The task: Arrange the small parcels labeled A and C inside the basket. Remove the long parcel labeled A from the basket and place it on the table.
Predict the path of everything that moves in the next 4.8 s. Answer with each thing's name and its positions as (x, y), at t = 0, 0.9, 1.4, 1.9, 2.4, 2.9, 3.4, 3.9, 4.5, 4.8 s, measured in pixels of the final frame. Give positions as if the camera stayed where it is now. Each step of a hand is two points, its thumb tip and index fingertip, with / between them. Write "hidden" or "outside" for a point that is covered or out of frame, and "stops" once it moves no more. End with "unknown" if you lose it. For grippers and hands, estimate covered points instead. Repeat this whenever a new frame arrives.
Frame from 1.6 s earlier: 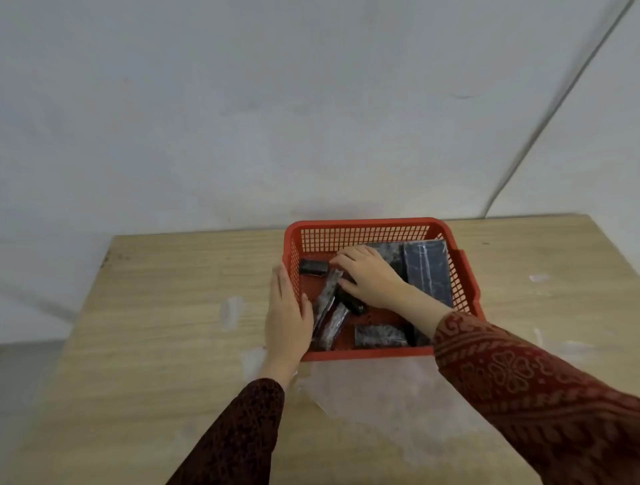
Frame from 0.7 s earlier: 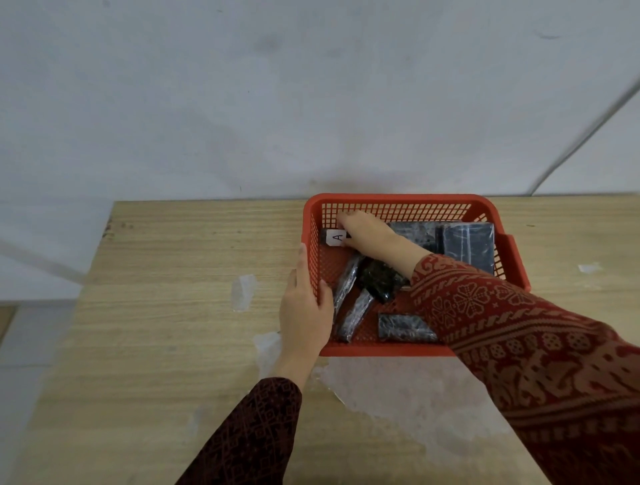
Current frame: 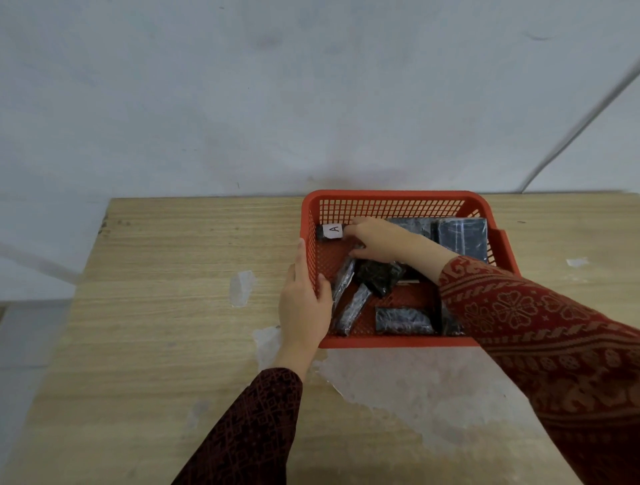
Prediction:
small black parcel labeled C: (374, 277) (366, 226) (335, 253) stops
long flat parcel labeled A: (463, 250) (463, 250) (463, 250) (463, 250) (463, 250) (463, 250) (478, 271) (479, 264) (479, 267) (595, 295)
left hand: (321, 276)/(298, 239) (321, 275)/(298, 236) (321, 275)/(297, 237) (321, 275)/(298, 236) (320, 276)/(297, 237) (319, 275)/(297, 238) (325, 277)/(302, 237) (324, 279)/(302, 240) (414, 333)/(406, 326) (416, 337)/(403, 342)
right hand: (349, 255)/(345, 239) (360, 214)/(377, 235) (331, 248)/(340, 237) (335, 247)/(339, 238) (339, 254)/(341, 234) (353, 264)/(350, 252) (434, 307)/(446, 278) (436, 293)/(479, 250) (446, 284)/(484, 245) (551, 312)/(605, 275)

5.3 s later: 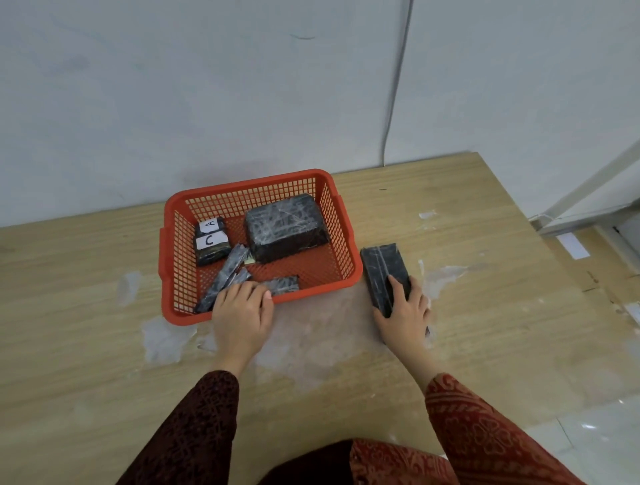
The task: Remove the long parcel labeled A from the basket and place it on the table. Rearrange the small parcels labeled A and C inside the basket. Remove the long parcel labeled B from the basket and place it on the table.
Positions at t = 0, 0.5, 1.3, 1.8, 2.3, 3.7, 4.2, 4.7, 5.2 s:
slim black parcel labeled A: (222, 277) (222, 277) (225, 274) (216, 266) stops
long narrow parcel labeled B: (239, 278) (239, 278) (239, 278) (239, 278) (239, 278) (214, 288) (191, 252) (352, 276) (343, 341)
long flat parcel labeled A: (391, 287) (356, 270) stops
left hand: (264, 290)/(262, 294) (246, 288)/(251, 284) (182, 278)/(158, 250) (180, 278)/(156, 250) (182, 278)/(157, 250) (181, 278)/(157, 250) (164, 273)/(156, 250) (184, 278)/(162, 251) (183, 278)/(161, 251)
right hand: (375, 310)/(392, 279) (294, 280)/(288, 266) (246, 290)/(229, 274) (217, 260)/(224, 259) (215, 257)/(228, 253) (225, 279)/(213, 276) (218, 254)/(207, 243) (370, 272)/(375, 255) (347, 326)/(365, 314)

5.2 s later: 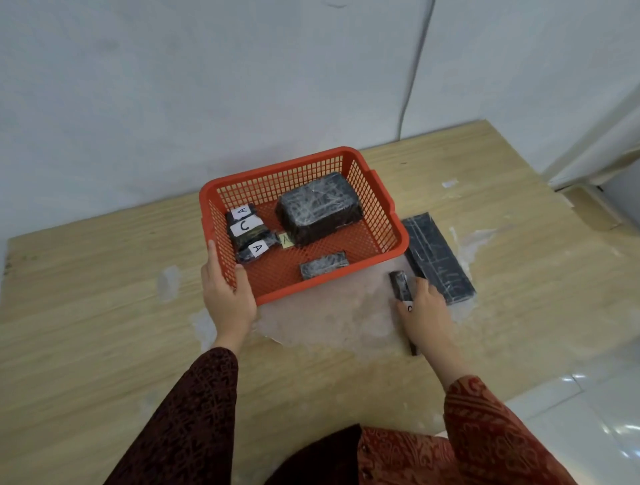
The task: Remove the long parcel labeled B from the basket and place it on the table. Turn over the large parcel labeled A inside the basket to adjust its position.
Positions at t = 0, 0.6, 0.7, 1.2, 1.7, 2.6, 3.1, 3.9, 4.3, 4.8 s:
small black parcel with wide C label: (324, 265) (320, 267) (319, 267) (304, 254) (273, 270) (257, 264) stops
large black parcel labeled A: (319, 208) (319, 208) (319, 208) (319, 208) (319, 208) (319, 208) (318, 202) (316, 198) (303, 207) (284, 244)
left hand: (237, 265)/(210, 240) (232, 266)/(208, 240) (232, 266)/(208, 240) (233, 265)/(208, 240) (234, 264)/(207, 239) (236, 265)/(210, 240) (308, 224)/(289, 192) (262, 169)/(279, 179) (276, 219)/(262, 206) (285, 198)/(280, 191)
right hand: (400, 295)/(414, 282) (328, 265)/(311, 264) (329, 262)/(306, 259) (303, 243)/(293, 242) (275, 276)/(258, 255) (259, 267)/(251, 247) (338, 211)/(348, 191) (337, 173)/(334, 157) (335, 169)/(328, 171) (308, 211)/(305, 181)

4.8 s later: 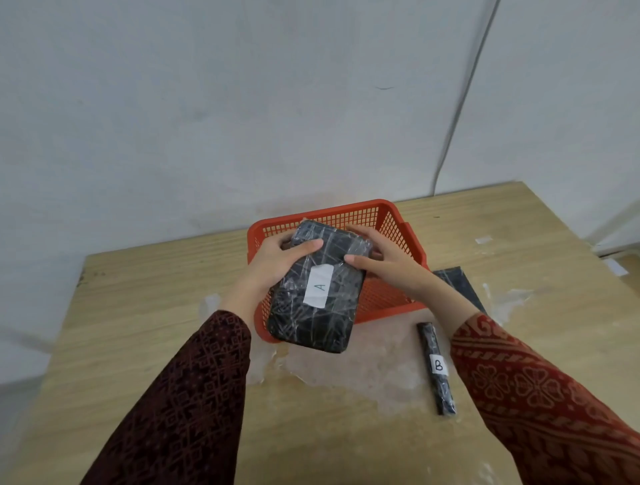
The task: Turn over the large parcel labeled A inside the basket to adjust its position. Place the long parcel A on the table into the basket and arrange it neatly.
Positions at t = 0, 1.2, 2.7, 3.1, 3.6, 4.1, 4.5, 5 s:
long flat parcel labeled A: (460, 290) (460, 290) (531, 295) (508, 239) (394, 258) (362, 274) (363, 278) (362, 279)
large black parcel labeled A: (319, 286) (349, 239) (357, 237) stops
left hand: (324, 245)/(320, 238) (336, 248)/(321, 238) (491, 281)/(493, 273) (491, 224)/(475, 213) (349, 263)/(331, 256) (328, 278)/(315, 274) (353, 297)/(326, 279) (353, 295)/(332, 285)
right hand: (343, 257)/(343, 231) (376, 259)/(381, 241) (556, 317)/(544, 303) (551, 237)/(536, 232) (427, 248)/(429, 247) (392, 284)/(394, 259) (378, 290)/(389, 271) (368, 295)/(382, 281)

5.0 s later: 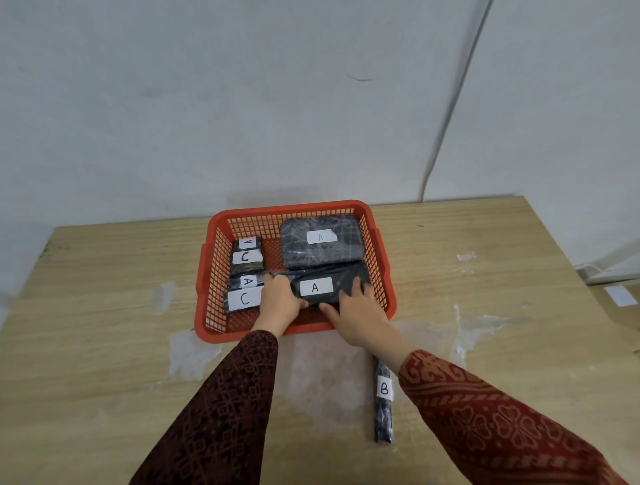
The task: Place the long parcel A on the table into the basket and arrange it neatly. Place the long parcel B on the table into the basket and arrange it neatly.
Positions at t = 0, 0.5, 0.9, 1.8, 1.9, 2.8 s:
long narrow parcel labeled B: (384, 390) (384, 390) (384, 390) (392, 404) (397, 378) (284, 324)
left hand: (310, 302)/(291, 287) (304, 297)/(284, 280) (313, 295)/(297, 272) (393, 423)/(392, 388) (391, 402)/(391, 373) (260, 325)/(257, 315)
right hand: (321, 304)/(343, 289) (327, 311)/(342, 296) (337, 321)/(337, 308) (399, 372)/(401, 348) (412, 355)/(419, 337) (312, 316)/(320, 311)

